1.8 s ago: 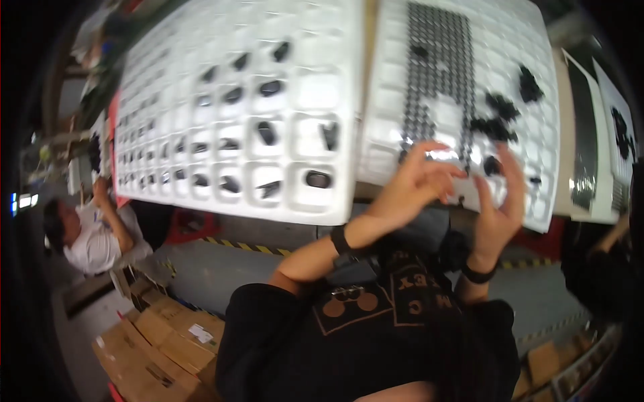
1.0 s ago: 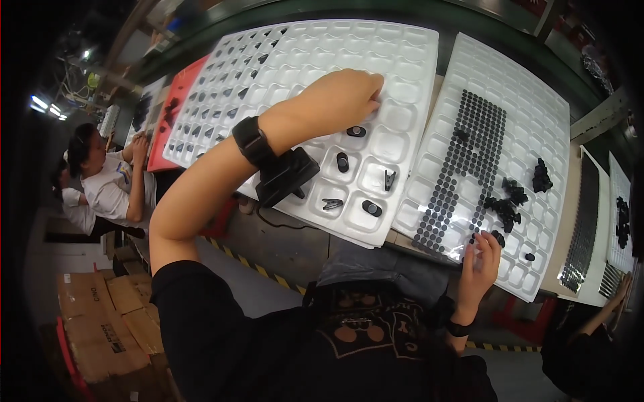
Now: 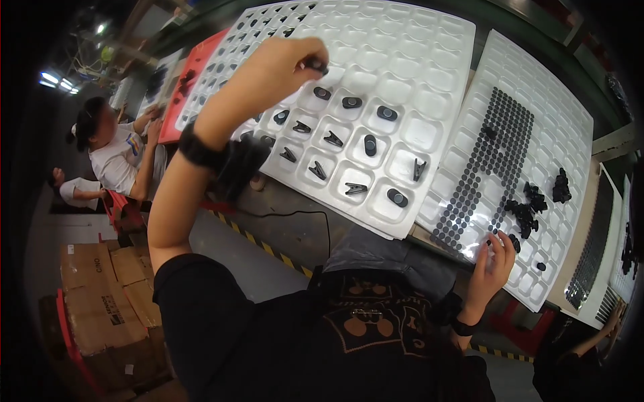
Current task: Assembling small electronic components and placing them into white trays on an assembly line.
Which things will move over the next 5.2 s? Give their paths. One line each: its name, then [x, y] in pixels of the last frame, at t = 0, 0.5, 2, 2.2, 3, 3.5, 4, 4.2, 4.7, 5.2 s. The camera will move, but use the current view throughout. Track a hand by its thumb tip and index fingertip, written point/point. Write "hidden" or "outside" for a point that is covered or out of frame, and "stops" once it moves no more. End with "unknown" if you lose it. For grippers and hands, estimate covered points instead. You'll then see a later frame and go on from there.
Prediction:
bunch of black plastic clips: [316, 66] [287, 125] [295, 168] [290, 172] [474, 237] [473, 220] stops
left hand: [317, 80]/[321, 66] [276, 127]/[281, 112] [277, 181]/[280, 160] [279, 185]/[284, 167] [503, 218]/[511, 234] [499, 197]/[501, 210] [488, 202]/[496, 208] [488, 202]/[496, 209] [492, 203]/[497, 214] [495, 201]/[502, 214]
right hand: [488, 247]/[492, 236] [481, 244]/[485, 233] [478, 252]/[482, 241] [480, 256]/[484, 246] [509, 239]/[514, 234] [514, 222]/[517, 221] [494, 212]/[497, 209] [493, 213]/[496, 210] [492, 218]/[498, 206] [507, 217]/[510, 212]

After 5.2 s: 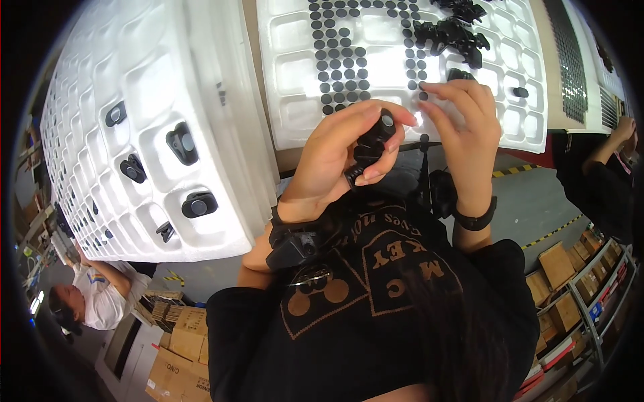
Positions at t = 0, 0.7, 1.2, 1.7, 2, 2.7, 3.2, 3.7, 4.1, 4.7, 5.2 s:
bunch of black plastic clips: [371, 146] [384, 144] [375, 150] [376, 155] [384, 153] [377, 141] [364, 137] [355, 140] [350, 138] [352, 134] [355, 132]
left hand: [374, 104]/[413, 122] [388, 104]/[412, 99] [377, 114]/[404, 112] [384, 121]/[407, 111] [390, 120]/[408, 110] [383, 105]/[401, 103] [369, 100]/[397, 87] [362, 103]/[390, 94] [355, 100]/[383, 95] [353, 95]/[384, 89] [353, 93]/[384, 92]
right hand: [431, 104]/[434, 90] [438, 98]/[442, 94] [421, 126]/[424, 123] [408, 128]/[415, 123] [407, 148]/[408, 117] [424, 87]/[426, 75] [418, 81]/[422, 76] [411, 83]/[416, 76] [413, 101]/[416, 97] [382, 108]/[389, 99] [388, 118]/[388, 85]

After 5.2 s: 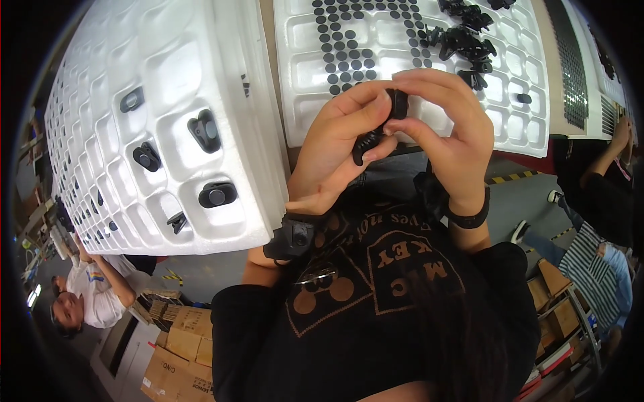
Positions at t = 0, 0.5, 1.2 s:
left hand: [379, 90]/[406, 91] [390, 94]/[413, 96] [391, 105]/[408, 99]
right hand: [408, 116]/[411, 85] [422, 115]/[417, 78] [432, 84]/[438, 78]

